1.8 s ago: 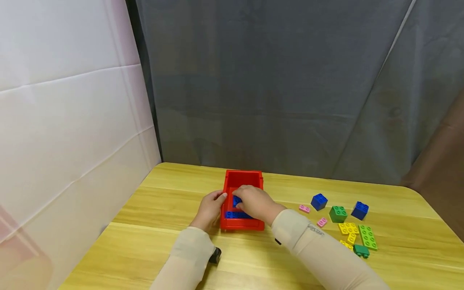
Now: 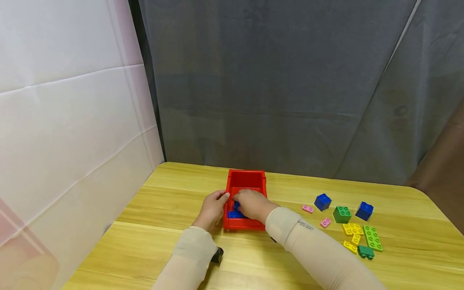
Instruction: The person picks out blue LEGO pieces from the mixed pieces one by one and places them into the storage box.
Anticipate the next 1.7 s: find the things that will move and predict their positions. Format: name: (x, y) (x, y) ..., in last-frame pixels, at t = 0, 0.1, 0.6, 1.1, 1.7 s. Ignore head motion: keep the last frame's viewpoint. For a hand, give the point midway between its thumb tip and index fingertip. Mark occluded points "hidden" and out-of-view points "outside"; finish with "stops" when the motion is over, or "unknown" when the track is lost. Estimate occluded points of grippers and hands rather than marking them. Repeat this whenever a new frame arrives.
right hand: (225, 205) (225, 205) (226, 208) (226, 208) (234, 187)

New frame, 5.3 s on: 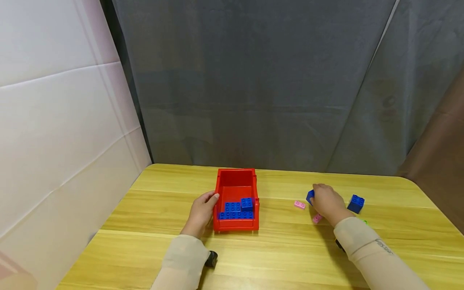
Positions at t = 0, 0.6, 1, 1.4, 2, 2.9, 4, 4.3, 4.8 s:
square blue LEGO brick: (312, 197) (313, 198) (312, 199) (311, 198) (302, 192) (279, 188) (253, 187) (248, 187) (244, 188)
right hand: (301, 193) (302, 194) (301, 195) (299, 194) (290, 189) (269, 186) (243, 187) (237, 187) (232, 187)

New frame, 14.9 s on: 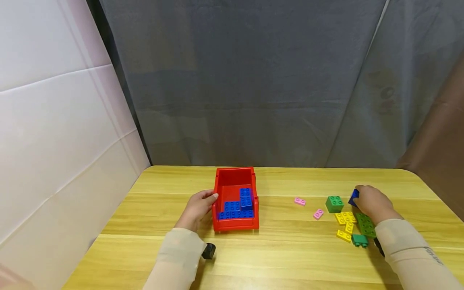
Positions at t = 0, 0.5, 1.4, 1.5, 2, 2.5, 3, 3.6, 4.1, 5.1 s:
square blue LEGO brick: (355, 197) (358, 196) (352, 184) (351, 181) (340, 176) (328, 174) (317, 176) (301, 179) (286, 183) (263, 190)
right hand: (344, 194) (346, 193) (339, 181) (337, 180) (328, 174) (317, 173) (306, 176) (289, 180) (276, 183) (252, 190)

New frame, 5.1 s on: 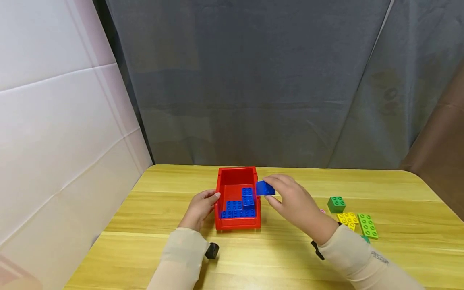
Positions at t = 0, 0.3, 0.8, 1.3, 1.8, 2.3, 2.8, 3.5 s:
square blue LEGO brick: (265, 188) (259, 190) (250, 194) (243, 195) (241, 193) (239, 193) (237, 193) (235, 192)
right hand: (255, 189) (248, 190) (237, 193) (229, 195) (227, 194) (225, 193) stops

